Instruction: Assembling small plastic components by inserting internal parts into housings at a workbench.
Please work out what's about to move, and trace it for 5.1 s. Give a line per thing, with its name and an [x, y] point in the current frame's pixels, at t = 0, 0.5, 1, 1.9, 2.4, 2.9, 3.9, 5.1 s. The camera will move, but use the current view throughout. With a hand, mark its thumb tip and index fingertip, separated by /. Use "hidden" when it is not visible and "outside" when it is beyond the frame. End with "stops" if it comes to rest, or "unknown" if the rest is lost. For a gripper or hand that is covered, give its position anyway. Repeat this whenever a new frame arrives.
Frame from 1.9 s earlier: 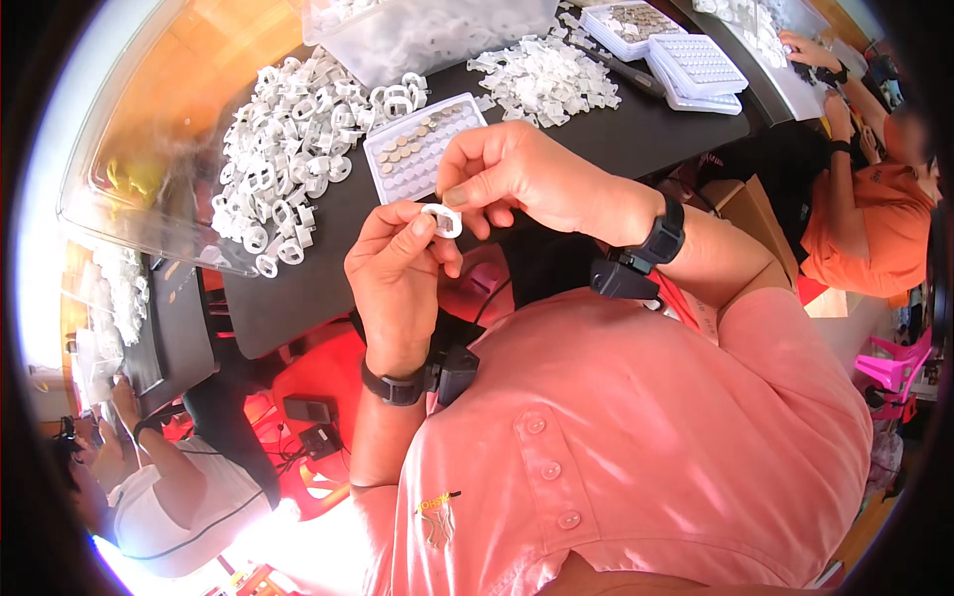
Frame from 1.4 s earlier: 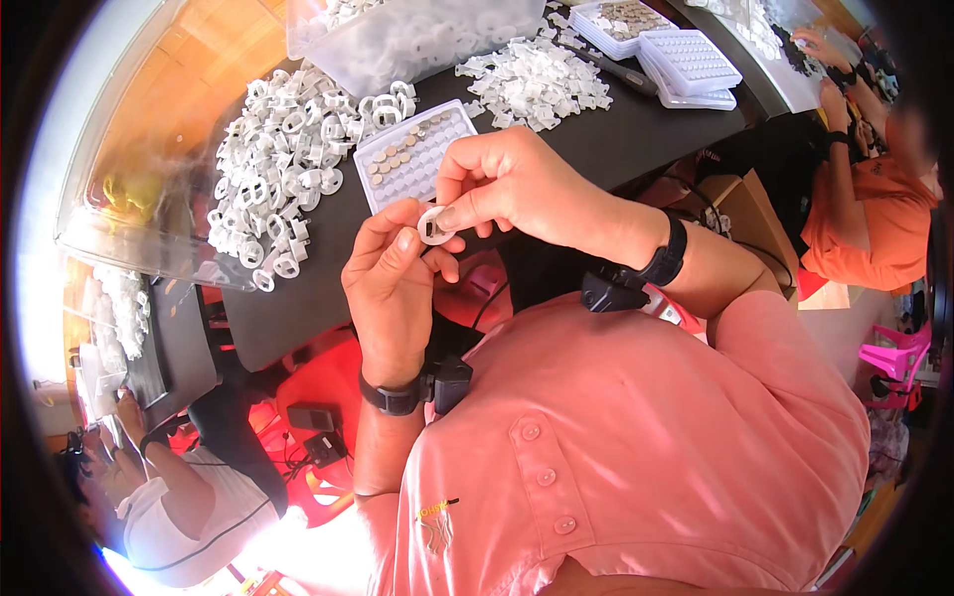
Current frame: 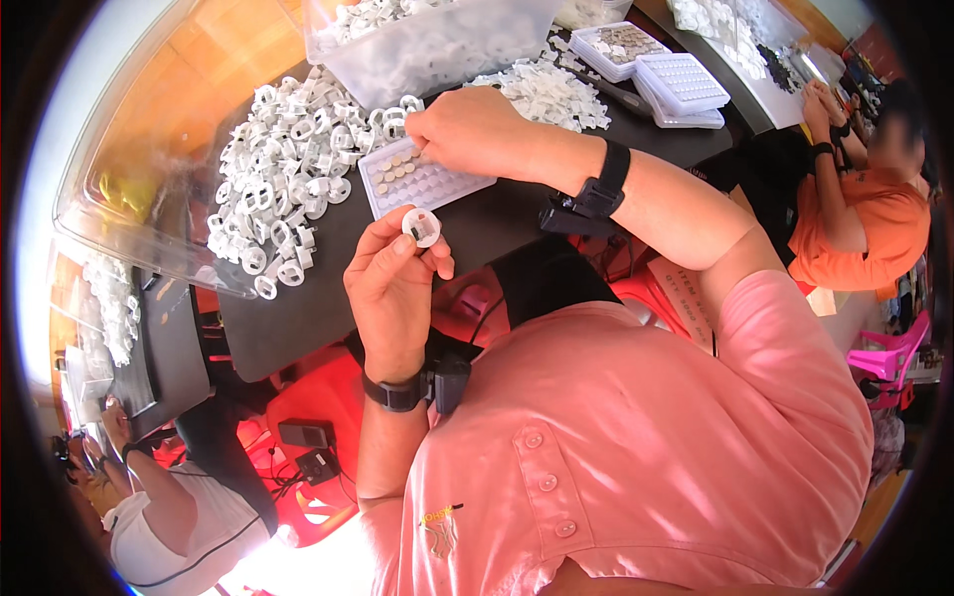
white round plastic housing: [422, 228] [403, 225] [391, 216] [410, 224] [425, 235] [436, 243] [431, 236] [413, 240]
left hand: [402, 239]/[411, 209] [379, 237]/[392, 203] [369, 235]/[384, 200] [388, 238]/[400, 207] [408, 248]/[415, 217] [420, 250]/[425, 224] [406, 245]/[422, 215] [391, 252]/[407, 218]
right hand: [430, 145]/[435, 144] [440, 228]/[448, 217] [417, 301]/[420, 289] [437, 311]/[430, 302] [445, 241]/[446, 230] [444, 238]/[451, 233] [464, 131]/[461, 124] [463, 178]/[463, 168]

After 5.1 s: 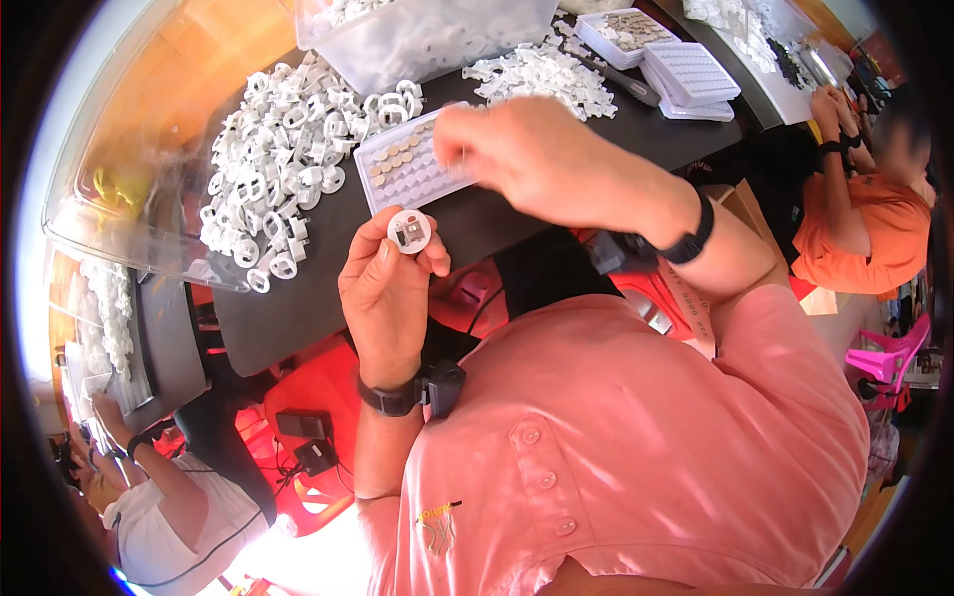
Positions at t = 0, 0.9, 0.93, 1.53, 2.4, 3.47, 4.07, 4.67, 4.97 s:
left hand: [386, 244]/[402, 208] [363, 234]/[390, 205] [364, 235]/[388, 204] [390, 239]/[399, 202] [394, 235]/[404, 205] [413, 248]/[401, 202] [433, 243]/[414, 204] [429, 244]/[413, 207] [424, 250]/[412, 215]
right hand: [462, 166]/[462, 156] [420, 318]/[414, 307] [419, 317]/[413, 305] [437, 220]/[436, 199] [421, 222]/[429, 221] [429, 226]/[438, 219] [433, 225]/[442, 219] [437, 231]/[439, 228] [449, 239]/[446, 231]

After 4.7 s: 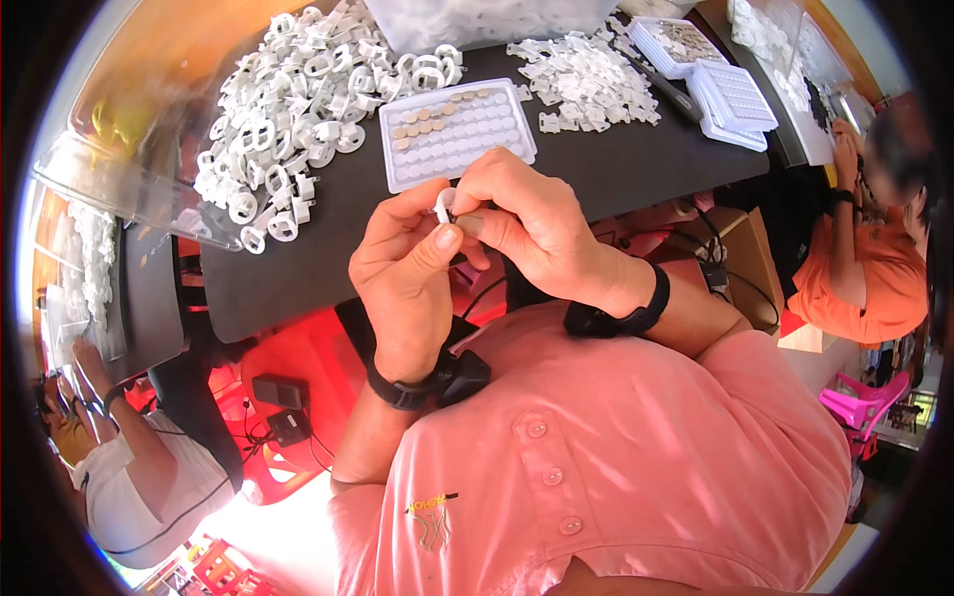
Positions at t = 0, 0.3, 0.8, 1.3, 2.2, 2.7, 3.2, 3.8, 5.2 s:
white round plastic housing: [446, 207] [446, 210] [447, 219] [449, 225] [445, 218] [430, 213] [428, 215] [423, 215] [435, 219]
small translucent plastic cover: [549, 122] [549, 122] [549, 122] [548, 132] [570, 159] [446, 197] [435, 206] [432, 213] [438, 216]
left hand: [454, 227]/[441, 183] [448, 232]/[438, 191] [429, 232]/[440, 195] [431, 235]/[440, 202] [423, 232]/[435, 196] [396, 217]/[427, 184] [391, 211]/[430, 184] [398, 212]/[428, 184] [407, 224]/[430, 192]
right hand: [466, 214]/[470, 211] [476, 224]/[477, 216] [580, 163]/[569, 150] [579, 154]/[565, 142] [574, 161]/[585, 157] [461, 188]/[473, 186] [438, 206]/[454, 202] stops

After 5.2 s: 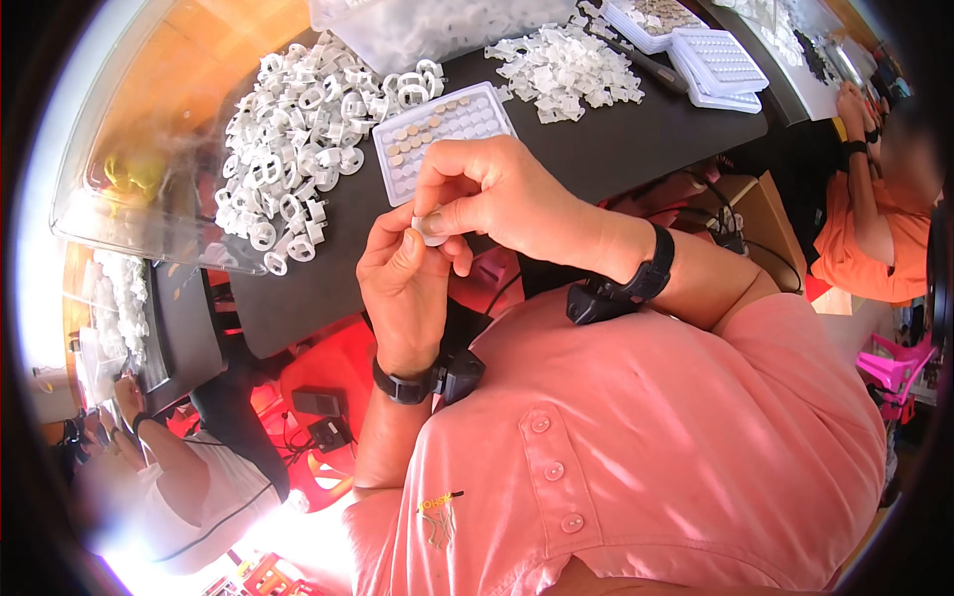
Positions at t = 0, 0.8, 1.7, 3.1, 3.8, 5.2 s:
right hand: [433, 218]/[440, 217] [443, 217]/[449, 207] [454, 216]/[456, 211] [446, 215]/[456, 218] [451, 223]/[456, 212] [439, 215]/[434, 195]

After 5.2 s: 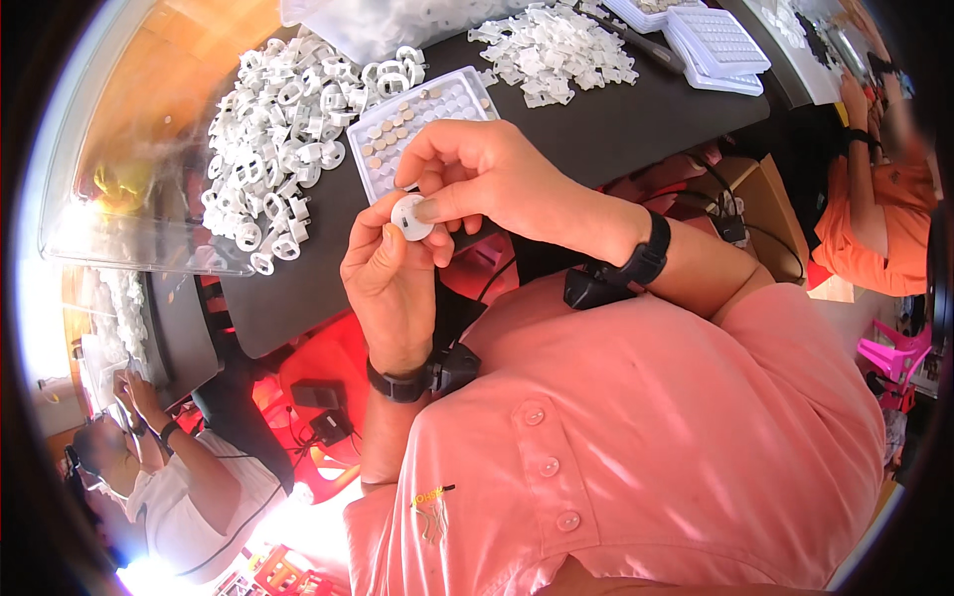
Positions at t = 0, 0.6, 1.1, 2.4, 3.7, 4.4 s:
white round plastic housing: hidden hidden hidden hidden [430, 225] [381, 197]
left hand: [386, 225]/[402, 196] [391, 228]/[399, 191] [305, 268]/[257, 260] [321, 254]/[292, 249] [396, 233]/[419, 206] [363, 213]/[369, 180]
right hand: [420, 211]/[414, 190] [421, 221]/[421, 206] [408, 91]/[398, 71] [463, 170]/[470, 159] [450, 205]/[419, 163] [491, 150]/[481, 137]

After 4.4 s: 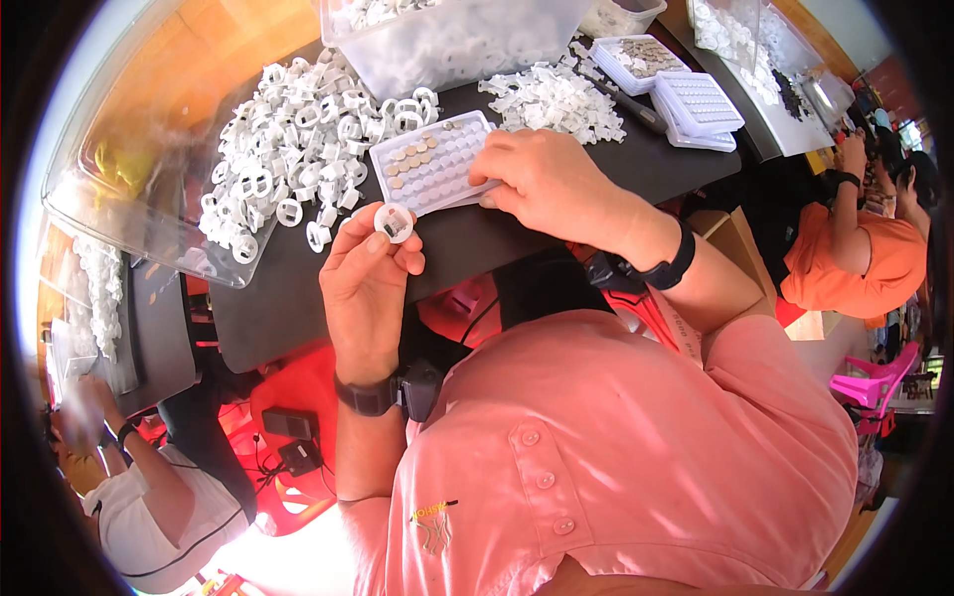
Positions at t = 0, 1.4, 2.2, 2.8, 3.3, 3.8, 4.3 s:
white round plastic housing: [394, 222] [391, 217] [361, 219] [350, 190] [360, 208] [407, 218] [404, 193]
white button battery tray: [438, 162] [451, 167] [452, 179] [448, 168] stops
left hand: [376, 234]/[384, 205] [369, 226]/[386, 195] [342, 234]/[353, 204] [332, 203]/[332, 176] [340, 218]/[344, 192] [383, 228]/[390, 199] [384, 201]/[392, 175]
right hand: [495, 193]/[487, 179] [514, 167]/[507, 151] [522, 169]/[507, 147] [515, 150]/[507, 125] [505, 149]/[497, 126] [493, 158]/[484, 140] [469, 139]/[467, 133]

